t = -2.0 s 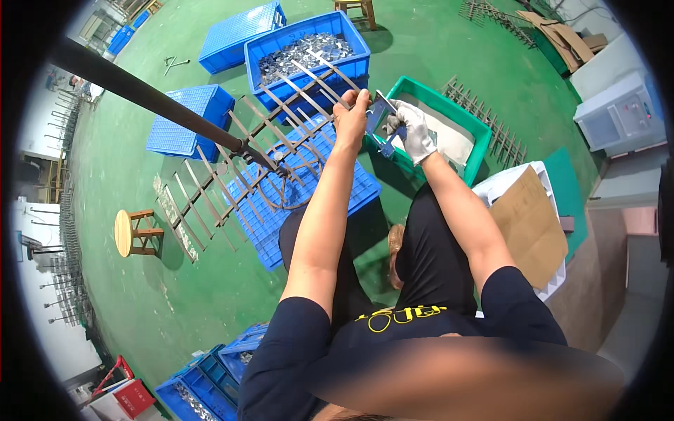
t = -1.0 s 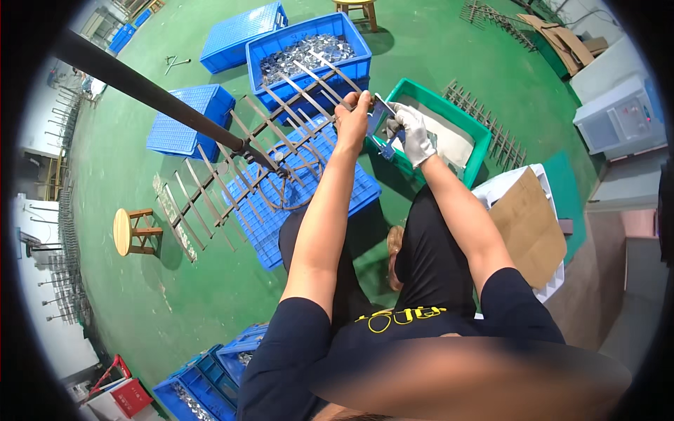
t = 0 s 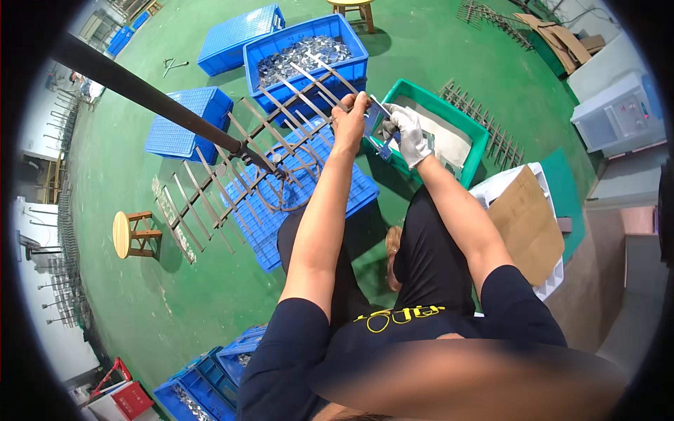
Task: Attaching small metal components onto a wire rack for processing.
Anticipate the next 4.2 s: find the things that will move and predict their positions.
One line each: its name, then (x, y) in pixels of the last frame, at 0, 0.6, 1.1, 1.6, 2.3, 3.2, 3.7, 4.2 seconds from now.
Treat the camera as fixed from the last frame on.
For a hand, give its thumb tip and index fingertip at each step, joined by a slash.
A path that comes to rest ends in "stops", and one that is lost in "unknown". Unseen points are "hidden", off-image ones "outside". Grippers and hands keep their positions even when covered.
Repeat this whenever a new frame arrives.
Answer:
flat metal cut-out bracket: (379, 126) (379, 127) (378, 124) (374, 124) (374, 126) (371, 111) (378, 105) (380, 116)
left hand: (360, 97)/(367, 103) (360, 97)/(367, 105) (360, 96)/(365, 103) (358, 98)/(357, 104) (360, 100)/(359, 106) (364, 92)/(367, 98) (369, 82)/(371, 88) (370, 97)/(370, 100)
right hand: (393, 118)/(382, 108) (389, 119)/(378, 109) (389, 115)/(378, 106) (386, 104)/(374, 99) (380, 103)/(369, 98) (382, 94)/(373, 95) (411, 76)/(392, 89) (451, 142)/(452, 143)

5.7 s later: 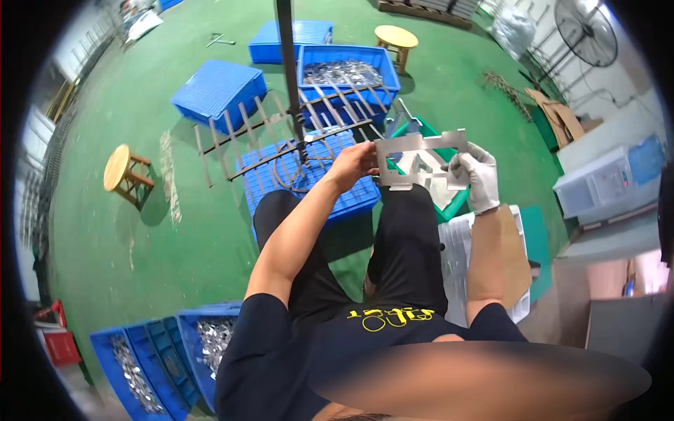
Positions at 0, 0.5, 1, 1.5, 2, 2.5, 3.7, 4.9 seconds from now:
flat metal cut-out bracket: (421, 160) (400, 160) (394, 148) (395, 145) (390, 146) (391, 146) (390, 140) (392, 132)
left hand: (369, 142)/(378, 146) (363, 157)/(366, 157) (363, 158)/(364, 152) (367, 145)/(367, 145) (368, 140)/(370, 142) (369, 138)/(373, 139) (381, 122)/(381, 125) (389, 107)/(385, 107)
right hand: (463, 156)/(456, 147) (426, 164)/(416, 150) (404, 154)/(398, 147) (404, 153)/(400, 145) (401, 150)/(396, 141) (399, 149)/(396, 141) (402, 143)/(397, 136) (404, 128)/(401, 122)

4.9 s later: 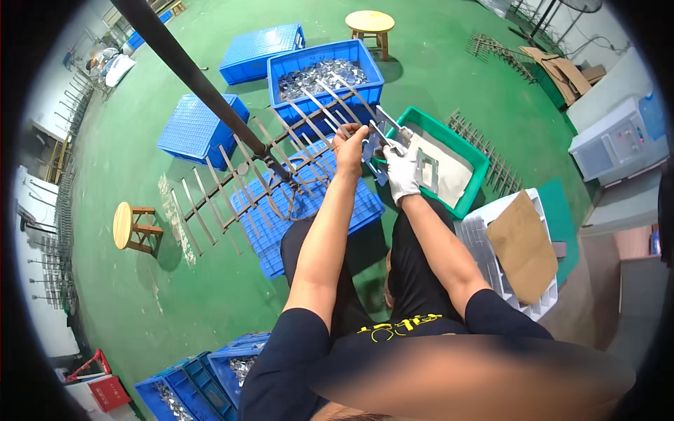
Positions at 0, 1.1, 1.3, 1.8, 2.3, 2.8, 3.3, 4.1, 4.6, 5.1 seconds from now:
flat metal cut-out bracket: (376, 151) (373, 141) (372, 142) (372, 135) (371, 133) (379, 143) stops
flat metal cut-out bracket: (428, 169) (428, 169) (428, 169) (428, 169) (428, 169) (428, 169) (435, 164) (430, 202) (351, 246) (366, 245)
left hand: (363, 128)/(360, 128) (363, 129)/(360, 127) (364, 129)/(360, 126) (364, 125)/(360, 123) (365, 122)/(361, 120) (364, 124)/(361, 123) (363, 138)/(361, 137) (374, 207)/(380, 208) (324, 232)/(323, 229) (343, 220)/(340, 217)
right hand: (386, 149)/(382, 141) (380, 140)/(377, 133) (380, 141)/(377, 133) (374, 141)/(373, 129) (376, 140)/(373, 123) (421, 162)/(418, 154) (429, 183)/(432, 176) (474, 224)/(467, 220) (406, 211)/(392, 193) (378, 227)/(368, 226)

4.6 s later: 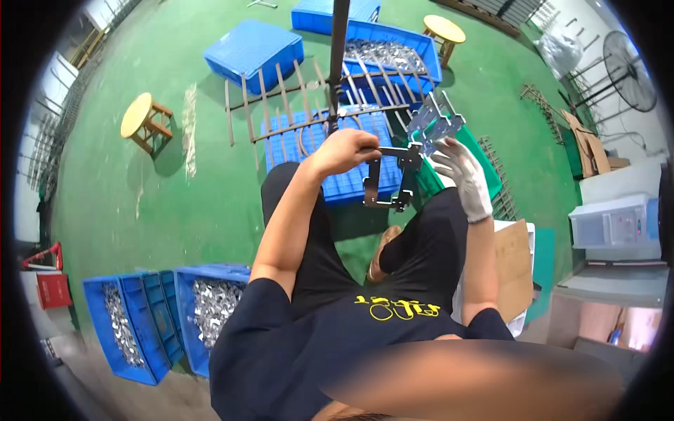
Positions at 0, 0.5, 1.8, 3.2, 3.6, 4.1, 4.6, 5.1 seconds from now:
flat metal cut-out bracket: (392, 177) (400, 184) (416, 134) (417, 127) stops
left hand: (375, 152)/(374, 150) (388, 154)/(385, 151) (419, 99)/(418, 100) (417, 98)/(416, 100) (414, 100)/(413, 101) stops
right hand: (459, 157)/(447, 142) (420, 170)/(409, 168) (427, 139)/(424, 131) (425, 123)/(424, 116) (427, 117)/(420, 109) (428, 115)/(423, 107) stops

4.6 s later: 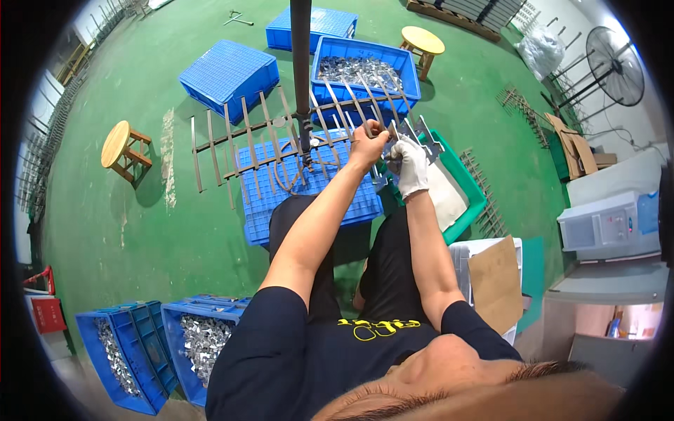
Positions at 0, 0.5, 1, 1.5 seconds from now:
flat metal cut-out bracket: (386, 157) (387, 156) (395, 142) (405, 133)
left hand: (386, 134)/(385, 133) (387, 133)/(386, 131) (389, 129)/(388, 130) (398, 144)/(394, 144)
right hand: (400, 148)/(392, 136) (400, 145)/(394, 135) (419, 157)/(417, 146) (460, 205)/(457, 204)

